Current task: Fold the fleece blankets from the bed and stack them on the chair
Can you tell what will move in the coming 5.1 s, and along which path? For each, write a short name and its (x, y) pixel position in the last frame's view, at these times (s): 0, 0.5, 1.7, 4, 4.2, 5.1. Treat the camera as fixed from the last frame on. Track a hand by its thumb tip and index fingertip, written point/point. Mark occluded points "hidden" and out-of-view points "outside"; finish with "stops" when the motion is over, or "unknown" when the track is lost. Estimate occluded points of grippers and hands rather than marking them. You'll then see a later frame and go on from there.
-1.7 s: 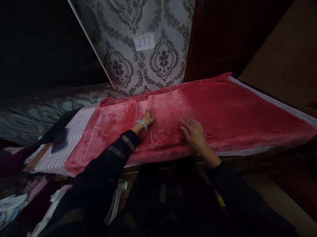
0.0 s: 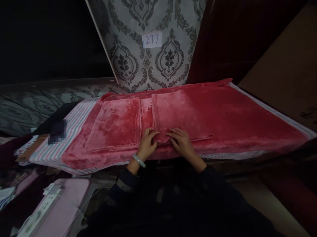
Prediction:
pink fleece blanket: (149, 122) (148, 121) (149, 121) (152, 114) (151, 120) (150, 120)
left hand: (155, 141)/(160, 133) (155, 135)/(162, 132) (158, 130)/(161, 129) unknown
right hand: (170, 138)/(165, 134) (172, 131)/(168, 128) (171, 131)/(168, 129) (168, 127)/(159, 121) (163, 133)/(155, 129) (165, 131)/(161, 127)

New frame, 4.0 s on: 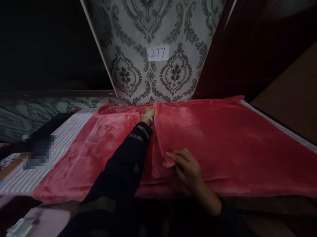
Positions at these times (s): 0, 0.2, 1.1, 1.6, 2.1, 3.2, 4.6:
pink fleece blanket: (155, 142) (153, 143) (152, 146) (153, 148) (153, 147) (150, 148) (152, 143)
right hand: (175, 161)/(163, 154) (168, 165)/(157, 159) (169, 162)/(165, 156) (204, 163)/(199, 156) (215, 163)/(211, 160) (163, 173)/(159, 157) (153, 183)/(148, 166)

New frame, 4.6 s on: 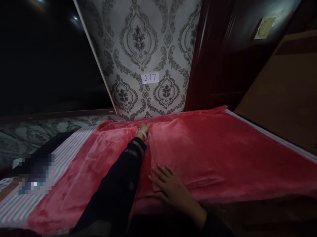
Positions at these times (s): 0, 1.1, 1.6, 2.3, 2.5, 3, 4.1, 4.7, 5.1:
pink fleece blanket: (150, 155) (151, 154) (147, 156) (148, 156) (147, 156) (146, 157) (150, 160) (146, 158) (144, 160)
left hand: (152, 122)/(149, 122) (161, 133)/(158, 127) (169, 158)/(167, 146) (171, 164)/(163, 150) (171, 164)/(164, 150) (171, 164)/(161, 150) (173, 183)/(172, 166) (167, 194)/(167, 177) (141, 204)/(144, 187)
right hand: (154, 195)/(147, 178) (154, 189)/(149, 177) (154, 187)/(149, 178) (174, 153)/(173, 142) (175, 153)/(174, 143) (161, 147)/(158, 139) (191, 163)/(188, 153) (194, 167)/(190, 157) (159, 190)/(154, 175)

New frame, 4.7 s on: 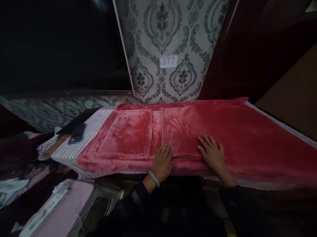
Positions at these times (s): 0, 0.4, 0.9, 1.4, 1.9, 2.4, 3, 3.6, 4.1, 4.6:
left hand: (173, 160)/(174, 149) (153, 161)/(155, 150) (147, 154)/(147, 145) (151, 153)/(152, 150) (151, 159)/(153, 149) (147, 162)/(152, 151) (148, 162)/(152, 153) (153, 162)/(154, 155) (154, 164)/(155, 154) (145, 169)/(148, 160)
right hand: (199, 145)/(197, 137) (166, 156)/(163, 146) (167, 156)/(165, 146) (166, 157)/(164, 146) (151, 144)/(148, 134) (150, 121)/(148, 115) (149, 116)/(150, 112) (144, 118)/(148, 113) (142, 120)/(145, 114) (144, 138)/(144, 129)

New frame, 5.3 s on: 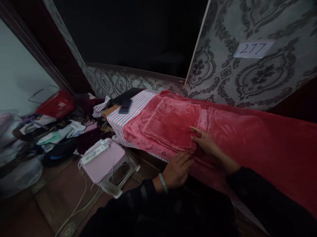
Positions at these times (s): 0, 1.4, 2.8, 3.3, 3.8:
pink fleece blanket: (200, 130) (203, 130) (204, 131) (237, 133) (238, 143)
left hand: (187, 169)/(195, 161) (161, 124)/(159, 114) (190, 119)/(192, 119) (213, 125)/(210, 118) (212, 135)/(206, 130)

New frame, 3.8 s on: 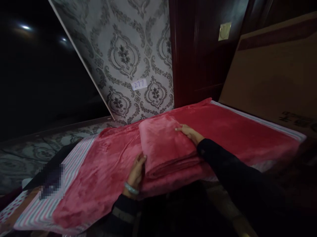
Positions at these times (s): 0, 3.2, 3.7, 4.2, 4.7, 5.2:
pink fleece blanket: (167, 146) (158, 154) (159, 153) (159, 152) (160, 155) (161, 155)
left hand: (146, 155)/(145, 151) (127, 155)/(128, 150) (129, 141)/(123, 135) (136, 130)/(130, 126) (142, 141)/(134, 137) (141, 141)/(133, 138)
right hand: (173, 127)/(172, 125) (195, 146)/(191, 144) (178, 137)/(178, 126) (170, 123)/(172, 118) (166, 132)/(168, 128) (166, 133)/(168, 128)

